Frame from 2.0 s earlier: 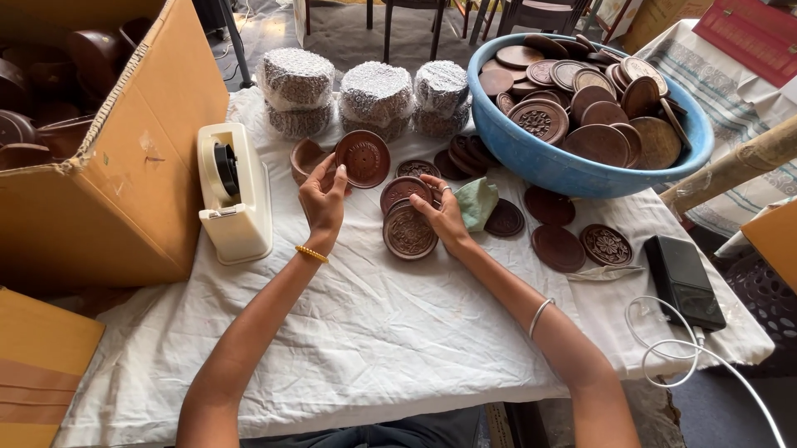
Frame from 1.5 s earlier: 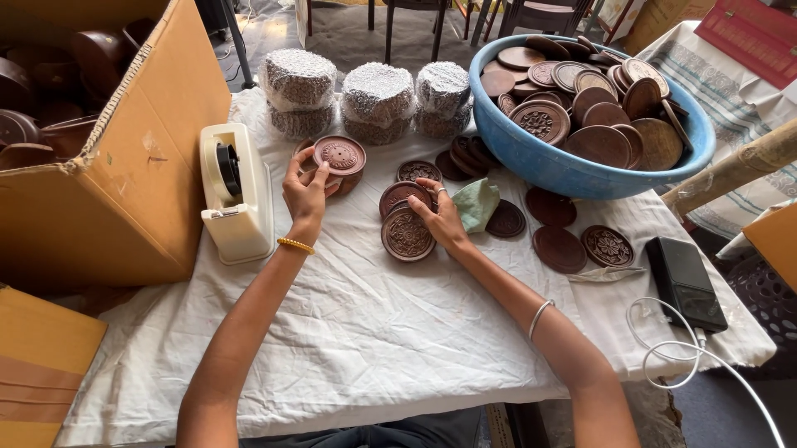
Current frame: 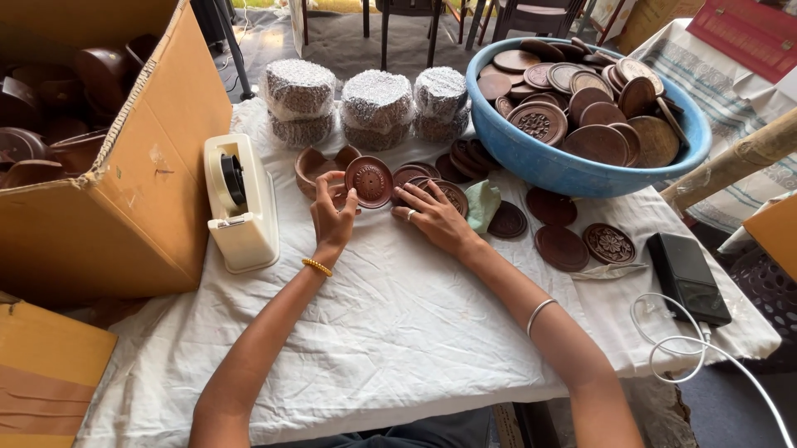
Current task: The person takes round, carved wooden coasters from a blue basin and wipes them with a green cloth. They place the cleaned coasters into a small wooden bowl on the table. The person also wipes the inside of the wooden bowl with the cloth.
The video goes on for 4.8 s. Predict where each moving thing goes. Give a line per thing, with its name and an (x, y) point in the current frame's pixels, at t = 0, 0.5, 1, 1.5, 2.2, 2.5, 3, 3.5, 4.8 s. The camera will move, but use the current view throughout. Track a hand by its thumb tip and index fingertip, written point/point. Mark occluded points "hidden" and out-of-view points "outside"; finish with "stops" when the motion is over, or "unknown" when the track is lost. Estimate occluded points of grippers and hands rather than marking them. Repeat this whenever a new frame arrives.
round reddish-brown wooden coaster: (369, 182) (367, 183) (367, 184) (376, 197) (385, 216) (382, 208) (378, 214) (376, 223) (378, 222)
stack of carved wooden coasters: (433, 195) (419, 187) (417, 165) (424, 181) stops
green cloth: (482, 204) (482, 204) (482, 204) (482, 204) (384, 187) (373, 204) (383, 207) (376, 203) (388, 208)
left hand: (353, 189)/(342, 173) (346, 186)/(335, 171) (347, 185)/(337, 171) (357, 193)/(349, 180) (376, 207)/(374, 195) (361, 201)/(365, 190) (374, 204)/(376, 182) (385, 239)/(385, 207) (387, 239)/(382, 230)
right hand: (408, 218)/(393, 207) (406, 231)/(401, 195) (407, 185)/(405, 164) (448, 200)/(462, 160) (390, 199)/(397, 187) (378, 242)/(389, 226) (383, 224)/(381, 201) (382, 223)/(375, 209) (389, 216)/(382, 197)

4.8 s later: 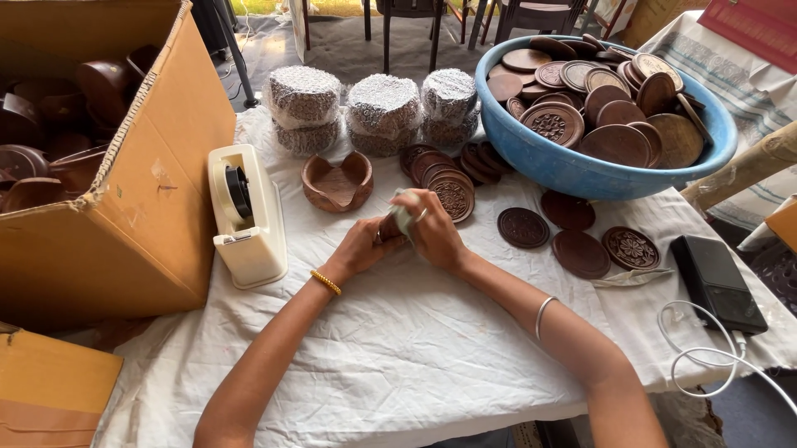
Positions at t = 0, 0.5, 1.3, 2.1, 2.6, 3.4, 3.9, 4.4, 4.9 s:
left hand: (400, 242)/(395, 234) (399, 235)/(396, 225) (404, 237)/(402, 222) (402, 233)/(399, 223) (402, 233)/(404, 219) (402, 229)/(400, 221) (390, 231)/(389, 225) (394, 230)/(394, 209) (401, 234)/(395, 209)
right hand: (402, 220)/(396, 201) (397, 216)/(389, 201) (414, 205)/(408, 193) (408, 208)/(400, 191) (409, 205)/(401, 186) (412, 206)/(406, 189) (399, 220)/(384, 198) (396, 224)/(402, 204) (409, 213)/(403, 188)

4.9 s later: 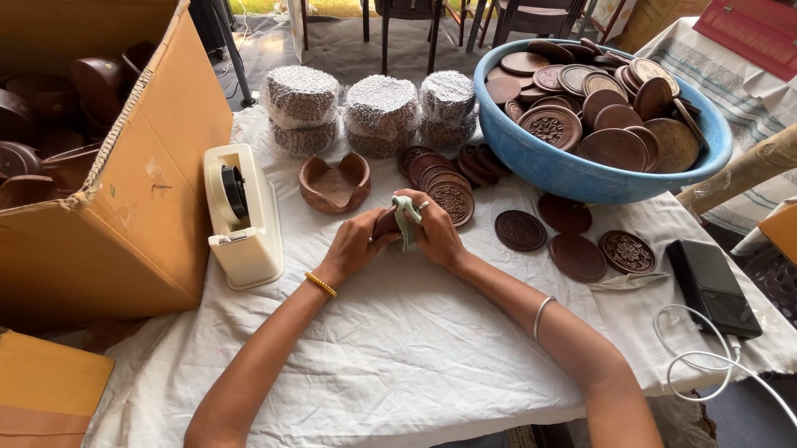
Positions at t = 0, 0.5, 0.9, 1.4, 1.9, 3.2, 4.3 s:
green cloth: (406, 219) (407, 212) (382, 235) (400, 223) (410, 214) stops
right hand: (405, 216)/(400, 190) (406, 215)/(405, 191) (388, 229)/(379, 217) (404, 217)/(399, 204) (413, 210)/(407, 195) (410, 210)/(407, 190) (408, 222)/(402, 198)

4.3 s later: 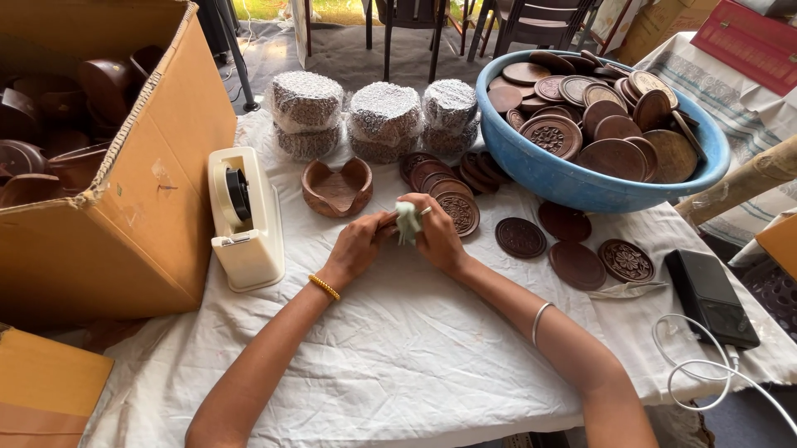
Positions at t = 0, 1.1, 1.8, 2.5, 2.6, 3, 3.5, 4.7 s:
green cloth: (407, 220) (392, 229) (388, 239) (391, 230) (392, 231) (408, 221) (389, 224) (406, 224)
left hand: (388, 229)/(390, 216) (384, 232)/(390, 217) (388, 245)/(390, 229) (388, 235)/(393, 219) (383, 238)/(394, 216) (392, 232)/(393, 215) (380, 234)/(386, 223) (395, 245)/(397, 219)
right hand: (409, 225)/(404, 201) (397, 233)/(389, 212) (394, 236)/(384, 219) (399, 228)/(392, 205) (397, 232)/(388, 210) (405, 220)/(404, 193) (397, 233)/(376, 215) (406, 216)/(402, 198)

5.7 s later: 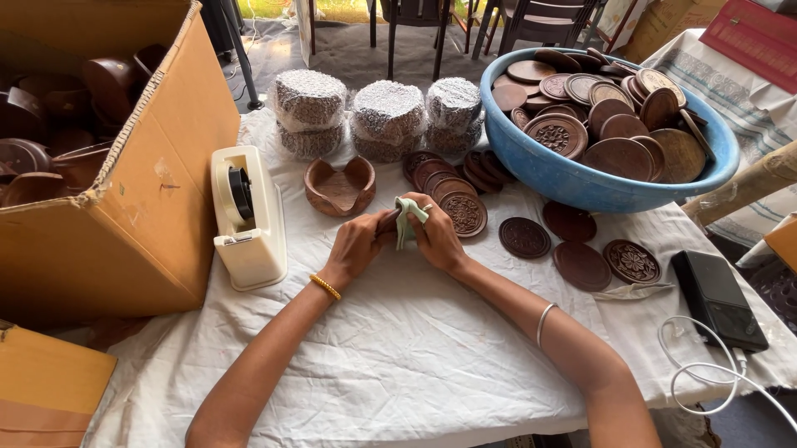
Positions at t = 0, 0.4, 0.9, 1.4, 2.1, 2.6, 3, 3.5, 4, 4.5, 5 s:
green cloth: (407, 219) (401, 225) (395, 232) (390, 234) (409, 200) (378, 219) (385, 207) (380, 225) (379, 221) (377, 212) (385, 200)
left hand: (388, 232)/(391, 211) (384, 235)/(389, 218) (385, 237)/(392, 219) (383, 235)/(392, 215) (392, 224)/(380, 204) (390, 245)/(379, 183) (401, 252)/(383, 185) (383, 246)/(384, 187) (390, 242)/(376, 178) (388, 244)/(385, 184) (392, 244)/(379, 185)
right hand: (408, 215)/(404, 201) (401, 223)/(393, 210) (393, 231)/(388, 216) (393, 231)/(388, 211) (413, 210)/(417, 194) (394, 236)/(374, 218) (405, 225)/(382, 206) (401, 236)/(372, 222) (398, 231)/(373, 212) (399, 230)/(374, 211) (402, 228)/(382, 203)

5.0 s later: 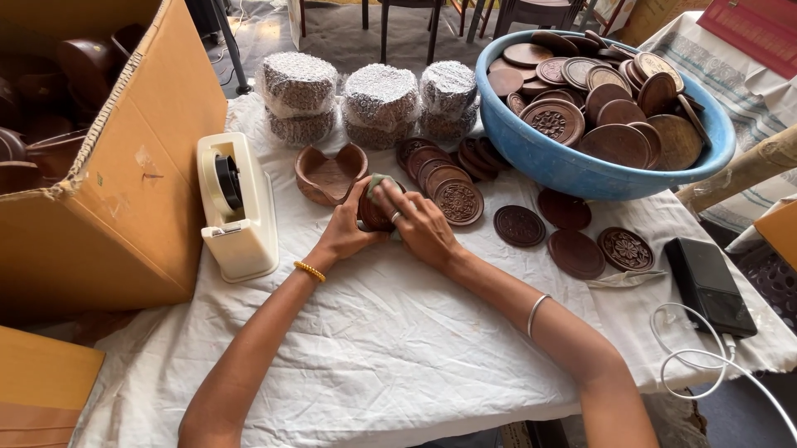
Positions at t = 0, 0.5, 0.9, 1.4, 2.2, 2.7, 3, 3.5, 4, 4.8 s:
green cloth: (380, 189) (390, 197) (392, 187) (373, 215) (373, 206) (374, 196) (382, 178) (372, 193) (383, 190) (404, 200)
left hand: (387, 234)/(374, 174) (388, 229)/(370, 168) (391, 237)/(380, 176) (389, 236)/(377, 169) (393, 244)/(379, 178) (388, 234)/(378, 170) (391, 228)/(375, 176) (382, 225)/(376, 191) (385, 227)/(380, 194) (390, 228)/(382, 201)
right hand: (398, 218)/(377, 193) (402, 214)/(385, 189) (401, 205)/(383, 189) (397, 238)/(374, 222) (394, 229)/(370, 214) (386, 229)/(367, 208) (401, 212)/(379, 183) (389, 222)/(367, 202) (404, 202)/(385, 182) (408, 195)/(398, 173)

